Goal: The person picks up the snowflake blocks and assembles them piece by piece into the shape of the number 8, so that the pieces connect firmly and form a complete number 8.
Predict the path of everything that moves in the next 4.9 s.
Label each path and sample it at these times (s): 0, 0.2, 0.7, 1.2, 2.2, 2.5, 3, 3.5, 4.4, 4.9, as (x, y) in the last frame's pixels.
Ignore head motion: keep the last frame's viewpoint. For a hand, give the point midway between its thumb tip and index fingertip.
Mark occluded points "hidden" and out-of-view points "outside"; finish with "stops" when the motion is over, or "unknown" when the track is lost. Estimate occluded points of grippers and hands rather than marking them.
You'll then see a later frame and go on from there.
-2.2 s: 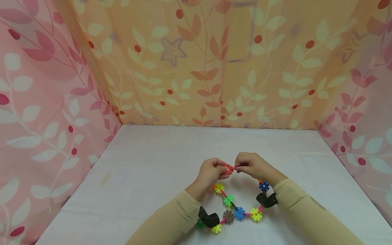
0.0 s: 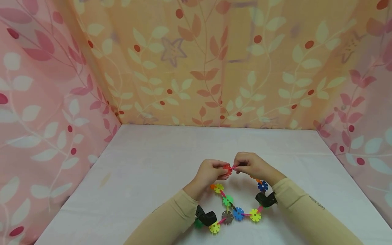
red snowflake block: (228, 170) (229, 169) (232, 169) (232, 169) (233, 169) (234, 168) (232, 166) (234, 166) (240, 164) (246, 165)
green snowflake block: hidden hidden (188, 201) (188, 201) (221, 173) (226, 172) (227, 170) (229, 169) (233, 167) (238, 167)
left hand: (229, 168) (227, 168) (198, 178) (186, 203) (218, 176) (223, 176) (223, 175) (225, 173) (227, 204) (214, 211)
right hand: (234, 170) (230, 170) (230, 171) (230, 171) (231, 171) (231, 170) (230, 169) (231, 169) (236, 166) (243, 169)

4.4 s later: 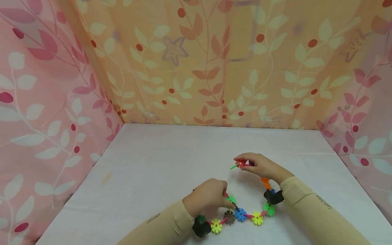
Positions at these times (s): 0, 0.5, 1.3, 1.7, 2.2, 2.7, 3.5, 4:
multicolored snowflake block chain: (232, 201) (229, 197) (218, 184) (219, 183) (221, 184) (221, 184) (222, 182) (222, 186)
red snowflake block: (241, 164) (247, 164) (239, 183) (237, 180) hidden hidden hidden hidden
green snowflake block: (234, 167) (240, 166) (231, 184) (230, 184) (226, 185) hidden hidden hidden
left hand: (228, 204) (215, 210) (206, 179) (218, 187) (220, 188) (221, 187) (220, 184) (222, 190)
right hand: (237, 166) (245, 168) (237, 186) (231, 186) (229, 189) stops

